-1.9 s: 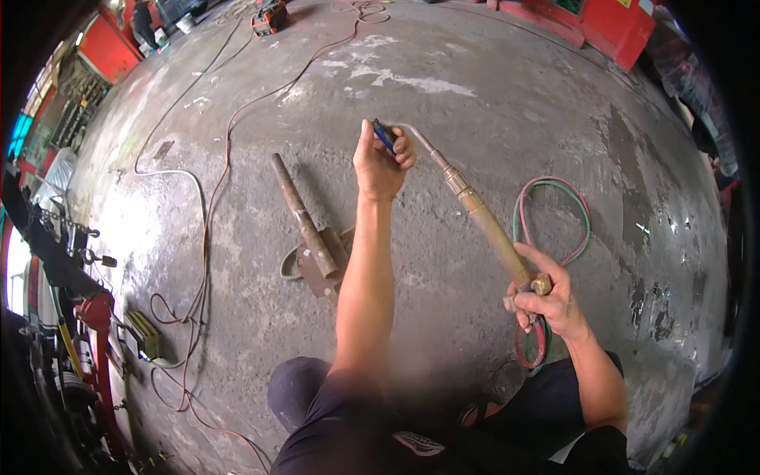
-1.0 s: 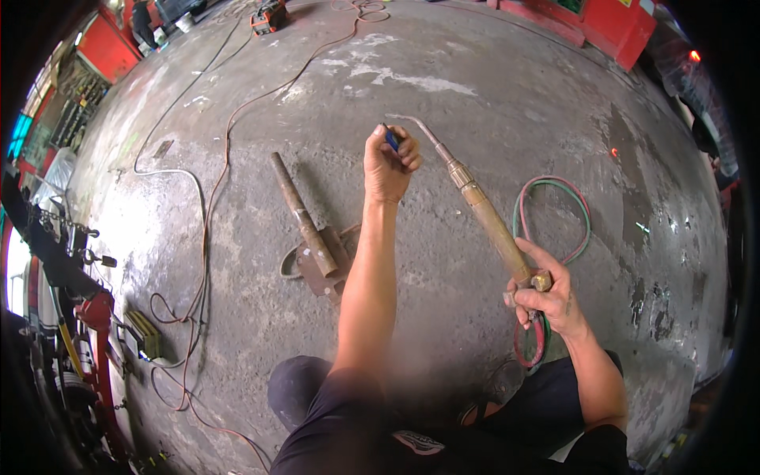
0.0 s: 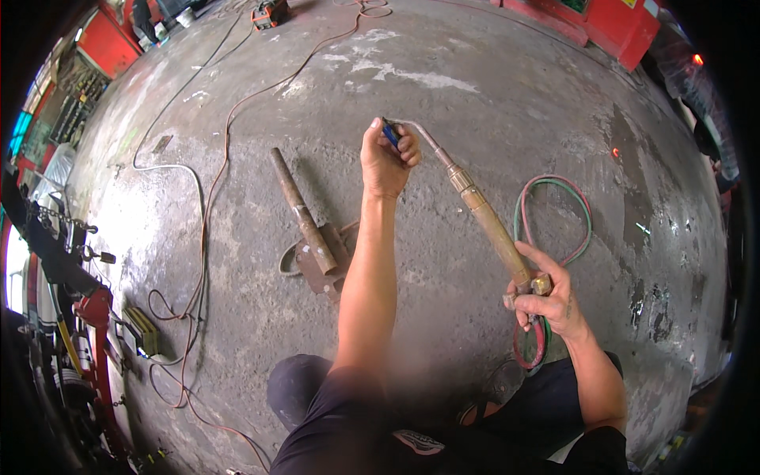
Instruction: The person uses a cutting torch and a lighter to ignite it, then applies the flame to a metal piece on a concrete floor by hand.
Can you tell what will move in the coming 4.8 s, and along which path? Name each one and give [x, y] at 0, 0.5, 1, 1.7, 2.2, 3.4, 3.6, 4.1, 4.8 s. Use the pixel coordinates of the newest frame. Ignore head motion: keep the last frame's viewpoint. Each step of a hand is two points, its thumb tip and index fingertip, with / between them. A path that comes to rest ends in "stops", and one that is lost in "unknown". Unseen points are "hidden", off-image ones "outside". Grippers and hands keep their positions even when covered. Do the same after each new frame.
brass cutting torch: [477, 205] [485, 201] [485, 203] [479, 210] [483, 206] [499, 219] [499, 227] [481, 227] [468, 236]
blue lighter: [391, 135] [399, 141] [405, 142] [394, 142] hidden [383, 214] [374, 219] hidden hidden
left hand: [370, 119]/[402, 130] [374, 122]/[412, 131] [394, 127]/[414, 137] [374, 124]/[402, 137] [427, 147]/[434, 161] [400, 224]/[397, 231] [393, 226]/[388, 240] [221, 352]/[263, 376] [189, 302]/[232, 293]
right hand: [521, 301]/[516, 246] [523, 299]/[520, 242] [522, 300]/[519, 242] [520, 306]/[516, 248] [523, 304]/[515, 243] [537, 284]/[523, 272] [535, 283]/[522, 258] [523, 285]/[512, 261] [510, 297]/[502, 268]

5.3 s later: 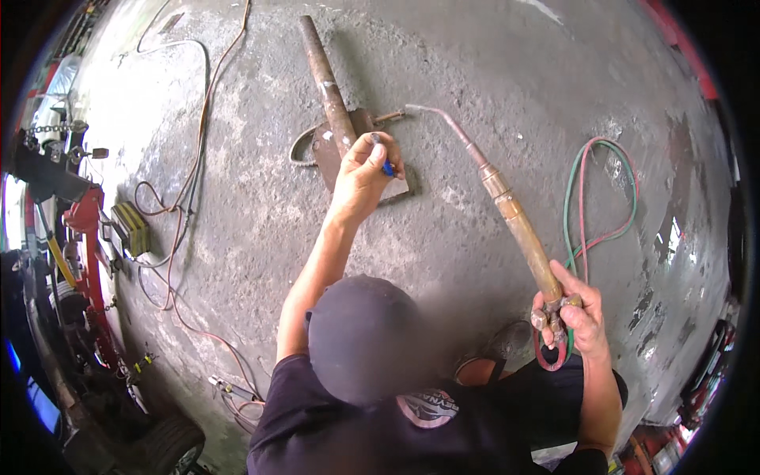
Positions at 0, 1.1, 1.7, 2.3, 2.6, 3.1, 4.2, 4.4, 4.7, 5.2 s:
brass cutting torch: [512, 214] [520, 194] [511, 201] [478, 216] [459, 221] [435, 220] [441, 220] [447, 229] [444, 237] [471, 214]
blue lighter: [386, 164] [448, 218] [449, 227] [435, 237] [439, 244] [431, 254] [377, 206] [365, 190] [367, 189] [395, 207]
left hand: [377, 141]/[388, 136] [465, 223]/[449, 228] [465, 231]/[459, 236] [455, 237]/[453, 247] [458, 245]/[461, 257] [453, 250]/[459, 267] [381, 194]/[388, 196] [357, 178]/[370, 179] [351, 176]/[374, 188] [426, 216]/[425, 225]
right hand: [565, 310]/[552, 262] [569, 284]/[554, 243] [554, 288]/[545, 247] [520, 293]/[515, 257] [497, 287]/[493, 253] [466, 277]/[461, 245] [492, 293]/[485, 255] [506, 303]/[494, 265] [505, 309]/[493, 272] [523, 295]/[511, 255]

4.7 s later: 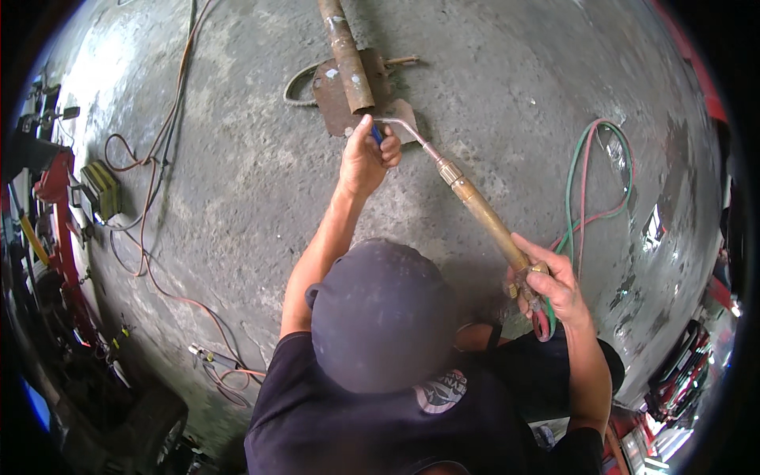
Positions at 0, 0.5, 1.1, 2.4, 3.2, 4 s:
brass cutting torch: [468, 194] [500, 172] [492, 175] [463, 193] [475, 181] [459, 166]
blue lighter: [378, 134] [410, 156] [452, 186] [373, 140] [447, 181] [442, 179]
left hand: [361, 118]/[386, 133] [444, 169]/[441, 178] [468, 187]/[473, 189] [359, 123]/[385, 137] [461, 182]/[464, 186] [457, 173]/[464, 179]
right hand: [533, 277]/[516, 236] [552, 264]/[537, 220] [543, 260]/[529, 219] [530, 270]/[509, 233] [534, 257]/[517, 222] [495, 236]/[491, 202]

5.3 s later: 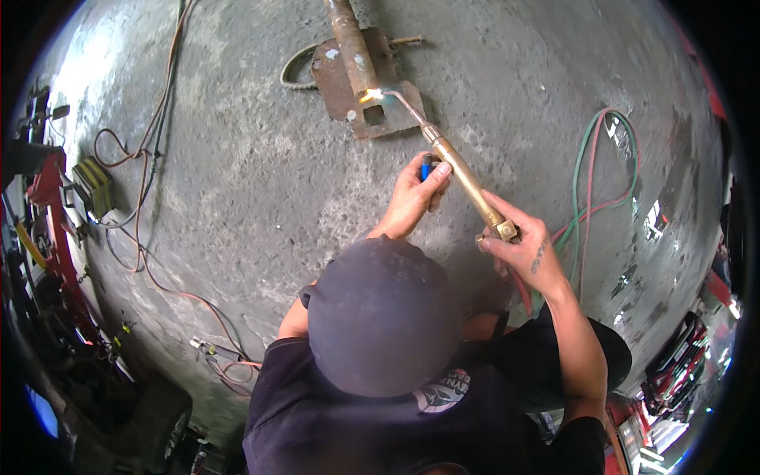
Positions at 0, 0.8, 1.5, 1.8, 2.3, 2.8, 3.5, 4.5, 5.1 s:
brass cutting torch: [449, 156] [426, 171] stops
blue lighter: [425, 171] [409, 184] stops
left hand: [445, 163]/[446, 171] [419, 172]/[428, 185] stops
right hand: [486, 245]/[484, 192] [451, 251]/[450, 218] [451, 249]/[450, 216] [451, 250]/[450, 217] [452, 249]/[451, 214] [451, 251]/[450, 217] [455, 250]/[453, 216] [453, 249]/[454, 213] [447, 253]/[453, 210]

